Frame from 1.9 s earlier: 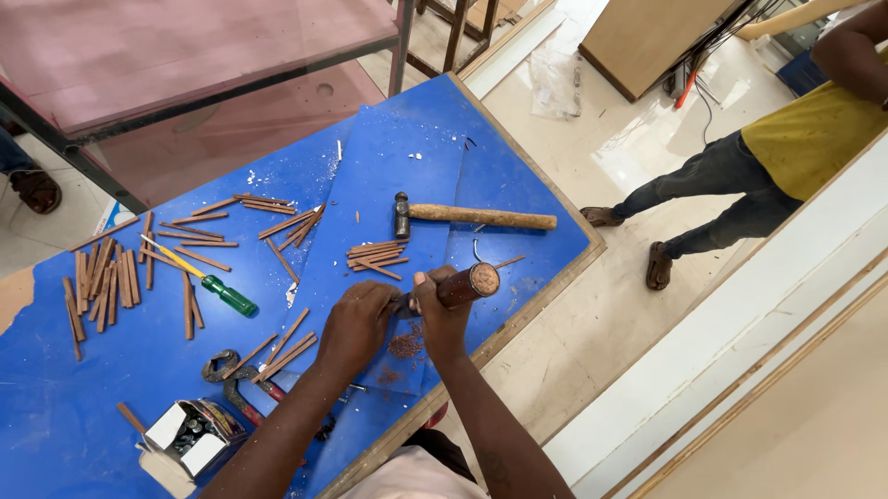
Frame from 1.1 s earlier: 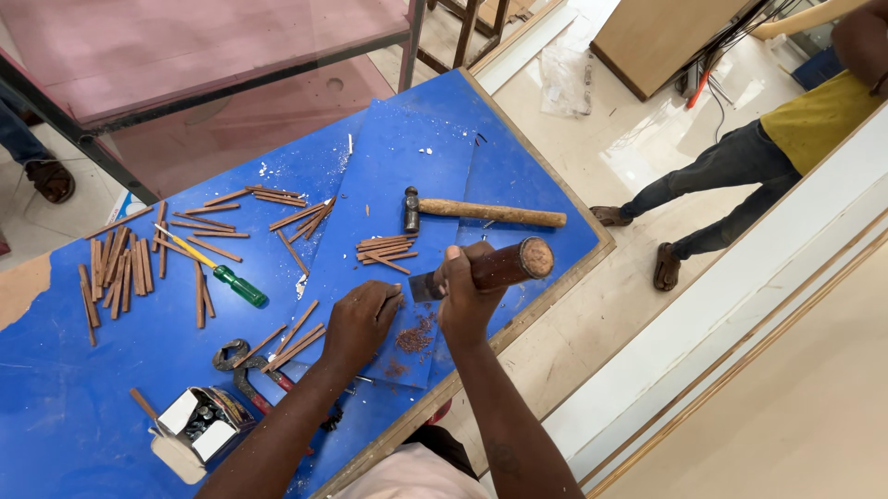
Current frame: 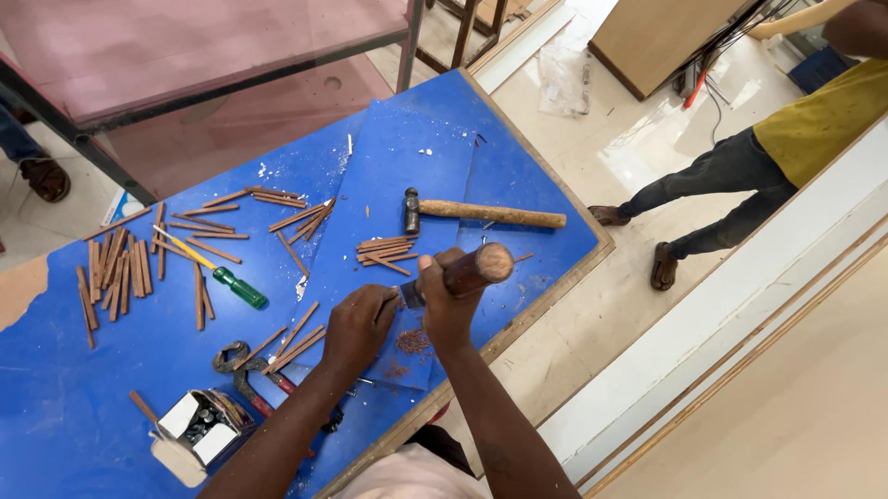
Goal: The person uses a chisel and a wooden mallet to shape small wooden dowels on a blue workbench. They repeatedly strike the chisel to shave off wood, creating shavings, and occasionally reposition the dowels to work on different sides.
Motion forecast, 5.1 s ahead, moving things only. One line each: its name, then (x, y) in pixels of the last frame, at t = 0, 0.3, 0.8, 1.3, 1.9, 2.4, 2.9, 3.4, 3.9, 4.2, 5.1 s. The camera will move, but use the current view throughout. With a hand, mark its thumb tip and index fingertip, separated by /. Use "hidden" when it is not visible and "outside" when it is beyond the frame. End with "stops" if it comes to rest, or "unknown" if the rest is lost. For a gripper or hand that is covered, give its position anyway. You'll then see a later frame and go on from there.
wood-handled chisel: (447, 283) (454, 280) (442, 282) (438, 278) (449, 277) (465, 275) (454, 283) stops
right hand: (422, 266)/(434, 279) (433, 264)/(444, 276) (419, 266)/(430, 279) (416, 264)/(428, 277) (424, 265)/(435, 276) (447, 256)/(457, 269) (437, 263)/(447, 273) (429, 264)/(438, 276) (439, 260)/(448, 274) (438, 261)/(450, 275) (430, 261)/(440, 276)

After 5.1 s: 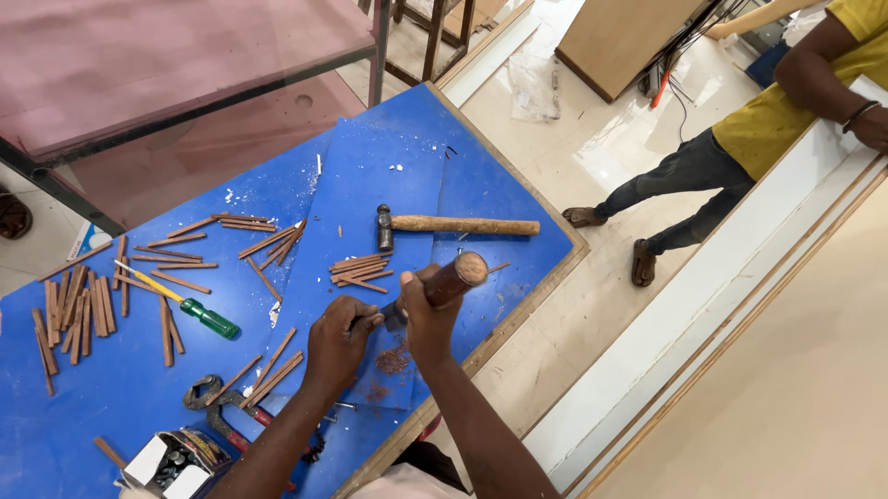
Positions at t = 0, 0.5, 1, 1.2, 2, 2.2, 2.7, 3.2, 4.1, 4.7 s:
wood-handled chisel: (429, 295) (417, 298) (423, 289) (410, 295) (401, 295) (394, 287) (383, 294) (397, 290) (428, 285) (424, 286)
left hand: (379, 316)/(368, 314) (377, 319)/(369, 315) (370, 321)/(369, 313) (372, 323)/(373, 312) (348, 326)/(349, 318) (344, 318)/(344, 313) (345, 314)/(350, 309) (351, 307)/(349, 298) (374, 310)/(370, 302) (373, 312)/(368, 307)
right hand: (405, 280)/(416, 294) (394, 281)/(405, 292) (399, 275)/(411, 289) (385, 282)/(399, 295) (375, 282)/(389, 293) (364, 276)/(376, 291) (360, 283)/(368, 299) (374, 274)/(380, 287) (406, 268)/(414, 284) (403, 267)/(413, 282)

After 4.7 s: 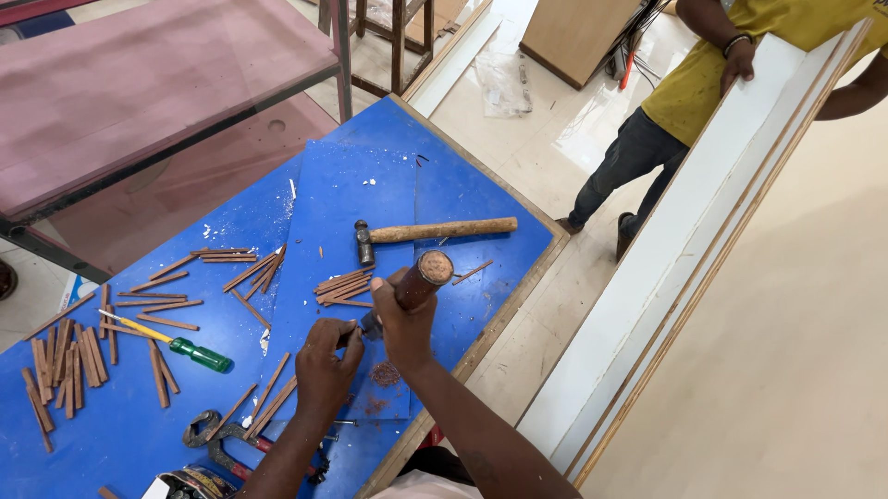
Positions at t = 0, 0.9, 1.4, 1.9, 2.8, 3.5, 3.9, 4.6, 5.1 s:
wood-handled chisel: (402, 299) (405, 298) (406, 301) (404, 295) (387, 306) (387, 310) (397, 305) (452, 337) (468, 296)
single wooden dowel: (348, 335) (347, 336) (349, 336) (350, 336) (349, 336) hidden hidden (243, 366) (314, 303)
left hand: (358, 332)/(352, 328) (358, 332)/(349, 327) (359, 330)/(352, 326) (359, 333)/(355, 324) (352, 334)/(355, 320) (353, 342)/(359, 325) (353, 345)/(352, 335) (254, 364)/(243, 342) (298, 308)/(314, 303)
right hand: (378, 284)/(391, 297) (378, 285)/(390, 296) (377, 287)/(391, 299) (377, 284)/(386, 295) (365, 295)/(378, 305) (363, 301)/(376, 306) (373, 296)/(384, 305) (457, 332)/(451, 329) (492, 273)/(472, 285)

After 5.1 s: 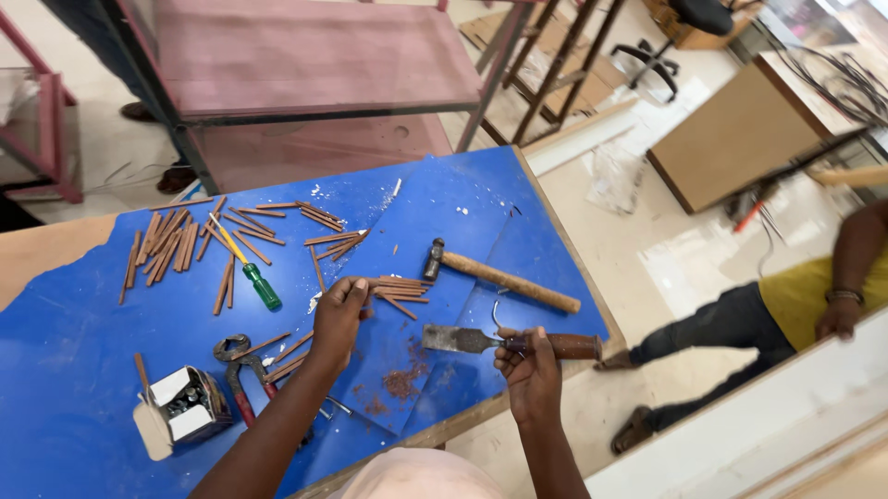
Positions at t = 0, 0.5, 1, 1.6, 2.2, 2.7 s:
wood-handled chisel: (511, 344) (523, 318) (517, 334) (474, 321) (420, 319) (422, 316)
bunch of wooden dowels: (401, 292) (401, 292) (408, 291) (356, 270) hidden hidden
left hand: (364, 280)/(377, 283) (383, 301)/(375, 280) (399, 306)/(400, 286) (364, 279)/(362, 278) (394, 331)/(396, 314) (393, 353)/(389, 338)
right hand: (544, 333)/(520, 335) (556, 298)/(538, 304) (552, 308)/(535, 317) (512, 299)/(491, 310) (417, 333)/(417, 297) (399, 352)/(376, 335)

